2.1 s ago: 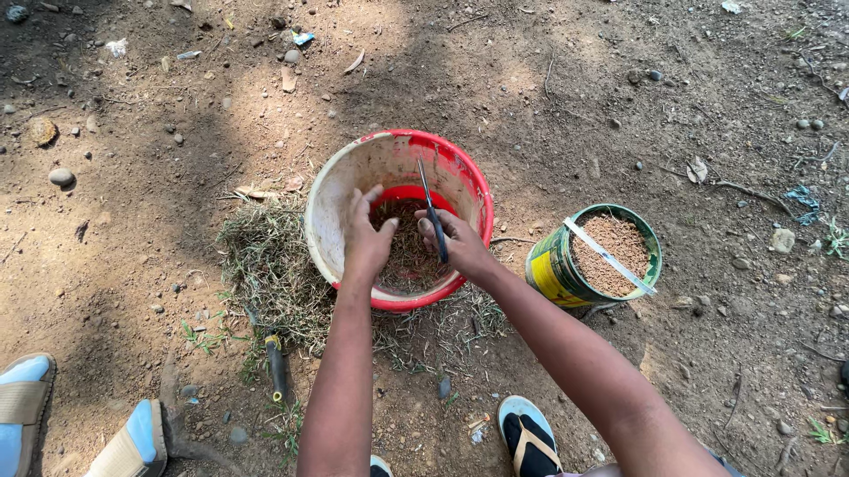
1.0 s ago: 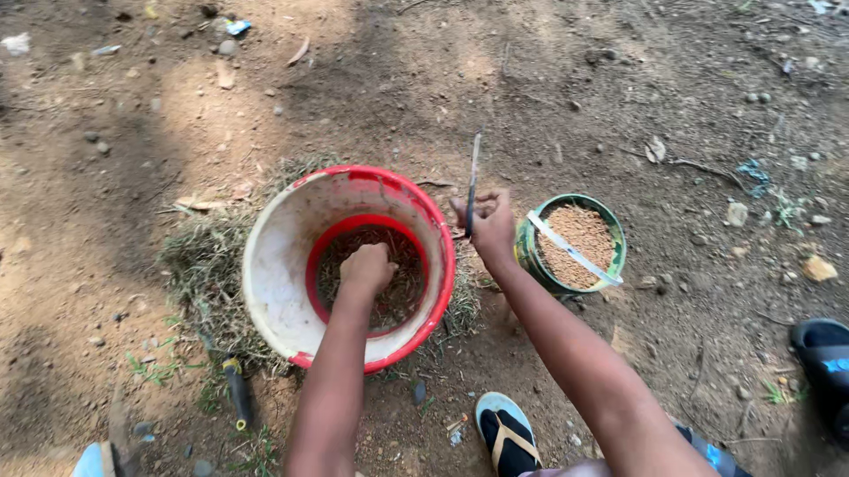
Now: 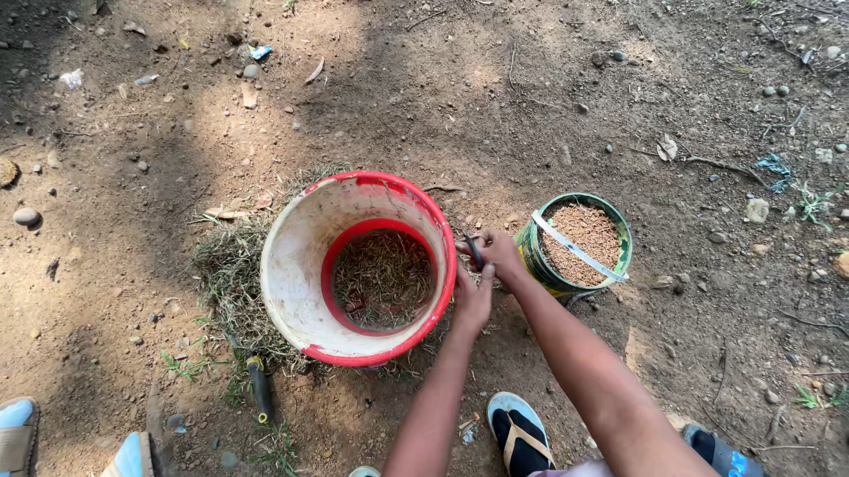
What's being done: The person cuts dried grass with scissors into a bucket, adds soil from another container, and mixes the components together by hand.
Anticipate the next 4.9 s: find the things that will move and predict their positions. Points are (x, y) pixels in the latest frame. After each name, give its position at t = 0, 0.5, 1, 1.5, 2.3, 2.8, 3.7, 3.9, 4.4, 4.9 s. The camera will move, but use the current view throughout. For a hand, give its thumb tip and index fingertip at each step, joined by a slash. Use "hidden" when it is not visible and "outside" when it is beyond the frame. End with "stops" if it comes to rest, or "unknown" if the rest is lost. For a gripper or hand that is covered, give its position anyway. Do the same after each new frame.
black-handled scissors: (472, 249) (462, 244) (466, 266) (466, 266) (466, 266) hidden hidden hidden hidden hidden
green and yellow soil pail: (574, 246) (574, 246) (574, 246) (574, 246) (555, 241) (530, 207) (480, 201) (479, 196) (477, 196) (470, 199)
left hand: (491, 270)/(462, 253) (468, 257)/(465, 247) (468, 267)/(463, 271) (545, 286)/(523, 266) (517, 279)/(499, 253) (476, 250)/(438, 228) (419, 258)/(423, 254) (424, 262)/(433, 268) (415, 257)/(427, 258) (414, 259)/(431, 258)
right hand: (464, 249)/(483, 252) (458, 253)/(468, 252) (477, 234)/(478, 227) (612, 249)/(633, 236) (595, 254)/(611, 247) (599, 195)/(614, 172) (404, 200)/(395, 174) (386, 204)/(376, 179) (368, 200)/(366, 176) (349, 210)/(354, 184)

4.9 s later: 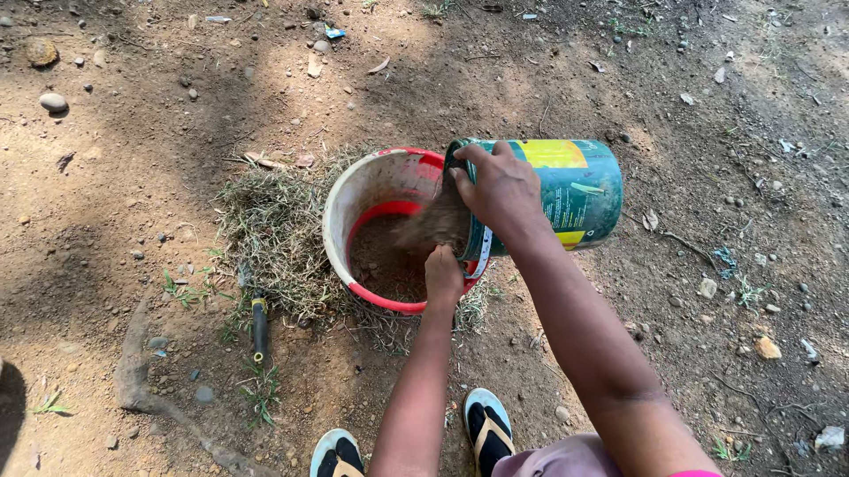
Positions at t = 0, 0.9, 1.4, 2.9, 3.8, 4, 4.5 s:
red and white plastic bucket: (398, 231) (398, 231) (398, 231) (451, 264) (450, 262) (444, 257) (442, 261)
green and yellow soil pail: (540, 196) (534, 194) (526, 198) (570, 272) stops
left hand: (448, 246)/(458, 251) (445, 247)/(445, 252) (444, 241)/(445, 239) (380, 235)/(390, 198) (378, 234)/(390, 195) (371, 230)/(381, 191) (369, 232)/(376, 194)
right hand: (452, 173)/(461, 154) (443, 175)/(450, 155) (564, 171)/(561, 147) (408, 258)/(400, 237) (402, 267)/(399, 266) (418, 245)/(421, 249) (445, 237)/(441, 237)

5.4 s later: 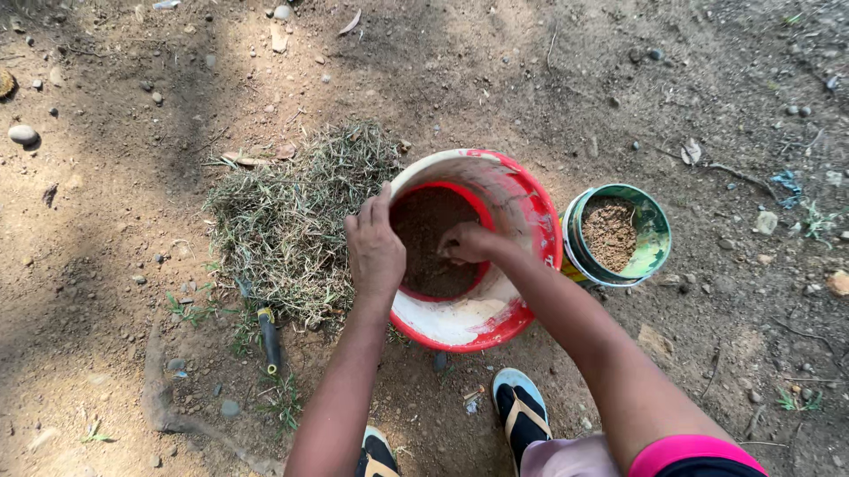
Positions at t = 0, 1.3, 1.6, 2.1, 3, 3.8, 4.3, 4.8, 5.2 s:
red and white plastic bucket: (467, 249) (476, 266) (466, 261) (447, 239) (440, 242) (460, 249) (455, 250) (456, 242) (442, 238)
left hand: (380, 229)/(382, 186) (390, 249)/(392, 207) (374, 247)/(371, 209) (385, 245)/(380, 208) (429, 236)/(421, 215) (370, 250)/(353, 221) (369, 245)/(354, 216) (372, 244)/(353, 215) (439, 235)/(426, 210)
right hand: (448, 253)/(444, 253) (400, 278)/(395, 269) (412, 271)/(417, 268) (431, 195)/(444, 219) (427, 217)/(424, 217) (405, 225)/(408, 218) (408, 297)/(403, 290) (426, 228)/(427, 220) (432, 214)/(429, 224)

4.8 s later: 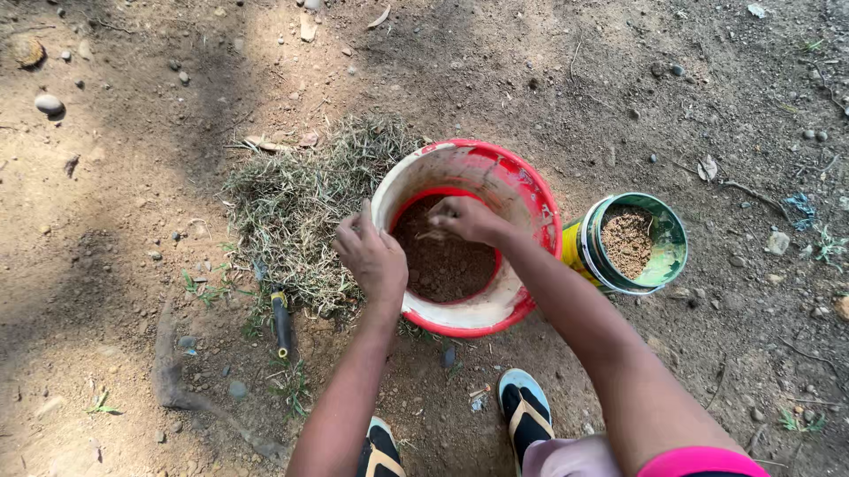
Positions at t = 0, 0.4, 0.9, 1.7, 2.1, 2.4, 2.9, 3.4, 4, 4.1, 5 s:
small fibrous soil clump: (435, 227) (440, 227) (434, 221) (421, 223) (427, 218) (420, 220) (324, 189) hidden hidden hidden hidden
left hand: (382, 234)/(367, 205) (448, 229)/(436, 205) (424, 223)/(419, 211) (412, 224)/(412, 210) (416, 230)/(417, 209) (422, 229)/(417, 205) (325, 191)/(321, 181) (238, 275)/(204, 283) (385, 249)/(367, 213) stops
right hand: (433, 224)/(434, 217) (442, 210)/(438, 219) (455, 206)/(441, 203) (447, 194)/(451, 212) (448, 210)/(431, 202) (444, 216)/(428, 211) (450, 202)/(453, 204) (451, 200)/(452, 193) (432, 274)/(429, 272) (435, 268)/(435, 270) (417, 286)/(420, 285)

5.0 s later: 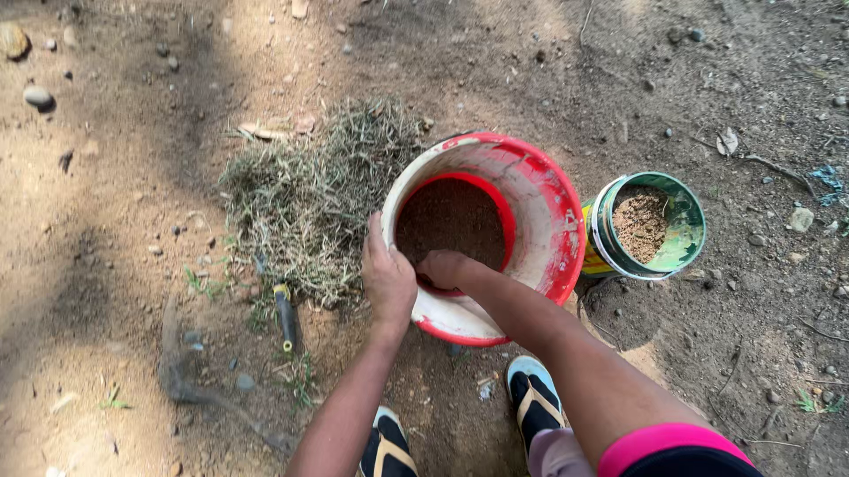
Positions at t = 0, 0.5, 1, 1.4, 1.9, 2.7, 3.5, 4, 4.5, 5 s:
red and white plastic bucket: (483, 238) (480, 232) (454, 210) (456, 218) stops
black-handled scissors: hidden hidden hidden hidden hidden (557, 168) (447, 258) (458, 256) (479, 239) (478, 228)
handful of dried grass: hidden hidden hidden hidden (286, 185) (265, 164) (372, 199) (376, 194) (404, 205) (402, 206)
left hand: (392, 247)/(374, 209) (392, 248)/(372, 212) (357, 218)/(346, 207) (308, 241)/(299, 237) (335, 208)/(300, 181) (282, 190)/(229, 181) (399, 212)/(348, 217) (393, 210)/(385, 200) (400, 212)/(399, 207) (398, 204)/(397, 199)
right hand: (427, 277)/(430, 276) (439, 211)/(452, 212) (566, 99)/(573, 87) (498, 226)/(497, 219) (491, 232)/(490, 223) (551, 183)/(547, 178) (444, 277)/(441, 247) (455, 265)/(442, 248) (474, 240)/(455, 234) (473, 248)/(460, 237)

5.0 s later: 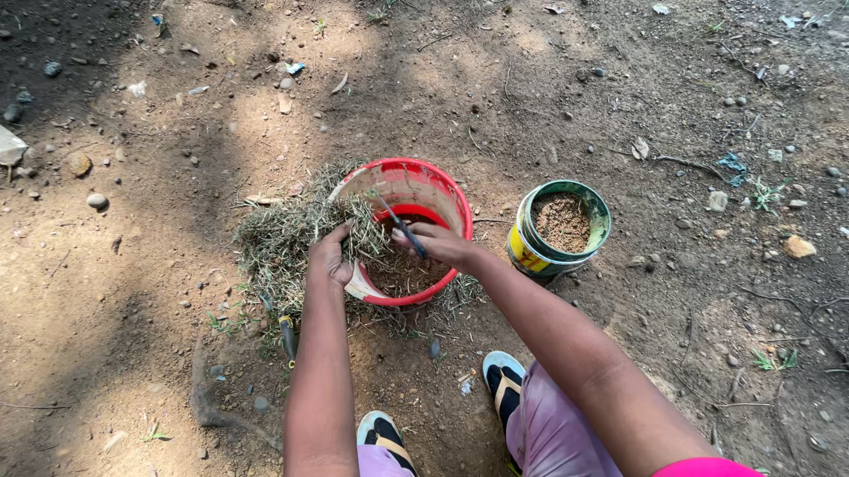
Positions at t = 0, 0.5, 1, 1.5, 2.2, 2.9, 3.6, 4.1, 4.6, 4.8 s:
black-handled scissors: (402, 228) (392, 246) (398, 247) (401, 243) (403, 246) (399, 246) (404, 249) (400, 248) (408, 237) (409, 256)
handful of dried grass: (353, 225) (355, 223) (360, 226) (362, 231) (364, 230) (366, 235) (366, 230) (374, 232) (375, 223) (368, 226)
left hand: (348, 223)/(350, 221) (354, 224)/(351, 228) (356, 227)/(360, 224) (357, 228)/(360, 229) (357, 230)/(357, 230) (373, 235)/(371, 234) (365, 234)/(353, 223) (367, 240)/(369, 231) (363, 234)/(359, 219) (357, 238)/(345, 222)
right hand: (395, 240)/(395, 239) (385, 248)/(387, 242) (386, 254)/(384, 242) (386, 254)/(389, 245) (392, 262)/(395, 237) (388, 255)/(391, 246) (397, 265)/(400, 252) (388, 257)/(396, 250) (395, 241)/(398, 247) (396, 258)/(399, 247)

